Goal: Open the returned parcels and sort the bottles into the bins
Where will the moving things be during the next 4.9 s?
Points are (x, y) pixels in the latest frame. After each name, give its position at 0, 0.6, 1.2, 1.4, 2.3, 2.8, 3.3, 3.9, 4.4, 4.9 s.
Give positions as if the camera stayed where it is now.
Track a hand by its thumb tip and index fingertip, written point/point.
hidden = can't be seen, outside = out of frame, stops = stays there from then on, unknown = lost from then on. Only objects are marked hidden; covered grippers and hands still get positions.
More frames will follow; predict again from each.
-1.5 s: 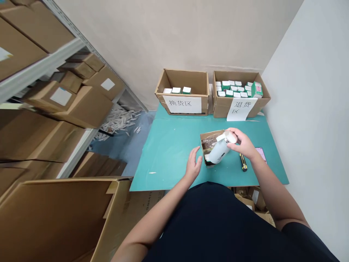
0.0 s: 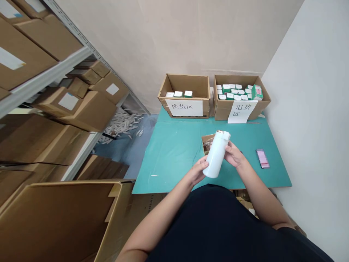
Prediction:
light blue bottle: (216, 154) (217, 155) (217, 158) (218, 165) (220, 168) (220, 167) (217, 161) (214, 161) (212, 162) hidden
left hand: (209, 163)/(217, 158) (213, 168)/(216, 156) (216, 174)/(215, 158) (217, 179)/(215, 162) (208, 164)/(212, 159) (211, 162)/(212, 158) (210, 157)/(212, 154) (208, 155)/(211, 156) stops
right hand: (224, 147)/(217, 137) (219, 146)/(217, 137) (219, 157)/(218, 138) (221, 169)/(220, 151) (224, 172)/(223, 160) (225, 171)/(223, 158) (221, 166)/(218, 154) (217, 166)/(212, 157) (214, 166)/(209, 160) (215, 163)/(212, 158)

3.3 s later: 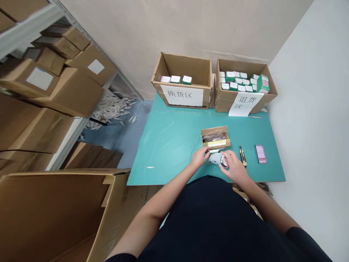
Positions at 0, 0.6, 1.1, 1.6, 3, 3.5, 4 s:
light blue bottle: (218, 159) (214, 157) (211, 157) hidden hidden hidden hidden
green and white product box: (213, 154) (212, 156) (210, 156) (212, 156) (212, 158) (200, 152) (192, 73)
right hand: (222, 164)/(220, 152) (217, 163)/(212, 154) (213, 162)/(208, 155) (215, 159)/(211, 154) (212, 162)/(212, 156) (203, 160)/(201, 151) (194, 85)/(192, 80)

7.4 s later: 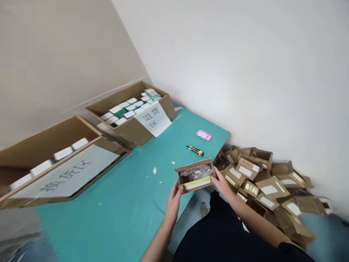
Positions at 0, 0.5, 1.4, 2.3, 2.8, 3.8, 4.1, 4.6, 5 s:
opened cardboard parcel with plastic padding: (196, 176) (230, 183) (283, 185) (289, 175) (289, 175) (289, 175) (289, 175) hidden hidden
left hand: (181, 186)/(179, 180) (229, 184)/(226, 178) (298, 180)/(291, 177) (307, 172)/(298, 167) (287, 173)/(280, 169) (211, 194)/(209, 187) (177, 212)/(178, 204) (159, 252)/(158, 243) outside
right hand: (210, 176)/(212, 166) (255, 195)/(253, 186) (327, 201)/(325, 197) outside unknown

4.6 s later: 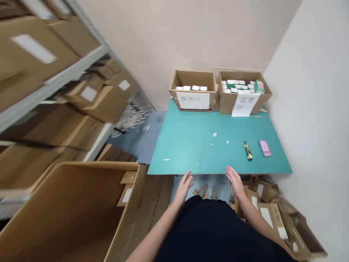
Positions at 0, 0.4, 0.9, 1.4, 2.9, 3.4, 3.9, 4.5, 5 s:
taped parcel with large white label: hidden hidden (122, 243) (122, 243) (142, 230) (146, 227) (130, 234) (41, 254) (101, 178)
left hand: (191, 175)/(191, 171) (154, 208)/(154, 201) outside outside (142, 231)/(144, 234) (147, 228)/(148, 232) (133, 237)/(135, 241) outside/(65, 257) (94, 196)/(105, 191)
right hand: (231, 170)/(227, 166) (198, 170)/(195, 167) (128, 209)/(132, 202) (85, 224)/(96, 216) (141, 224)/(146, 222) unknown

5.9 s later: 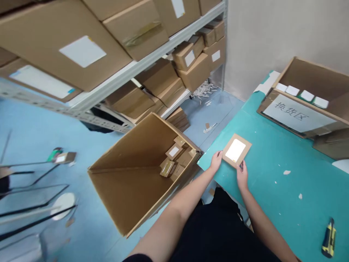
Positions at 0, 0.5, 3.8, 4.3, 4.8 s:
parcel with handwritten numbers: (177, 172) (177, 172) (165, 172) (137, 174) (173, 183)
left hand: (222, 151)/(224, 152) (195, 169)/(197, 163) unknown
right hand: (238, 164)/(242, 158) (230, 165)/(234, 156) (169, 171)/(173, 169) (148, 183)/(151, 173) (180, 204)/(189, 190)

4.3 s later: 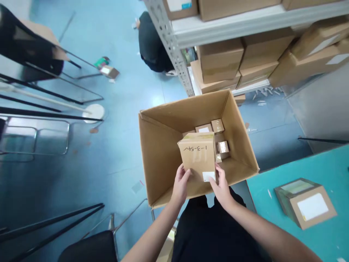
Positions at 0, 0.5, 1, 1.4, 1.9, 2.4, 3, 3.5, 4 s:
parcel with handwritten numbers: (198, 156) (252, 210) outside (327, 236) (326, 239) stops
left hand: (189, 170)/(188, 162) (232, 218)/(235, 196) outside/(329, 253) (312, 230)/(316, 222) (320, 251)/(325, 239) (216, 182)/(217, 178) (203, 153)/(202, 154) unknown
right hand: (210, 179)/(213, 166) (252, 242)/(261, 227) outside (327, 255)/(322, 244) outside (262, 206)/(257, 192) (216, 150)/(216, 150) (218, 154)/(220, 156) (218, 154)/(219, 157)

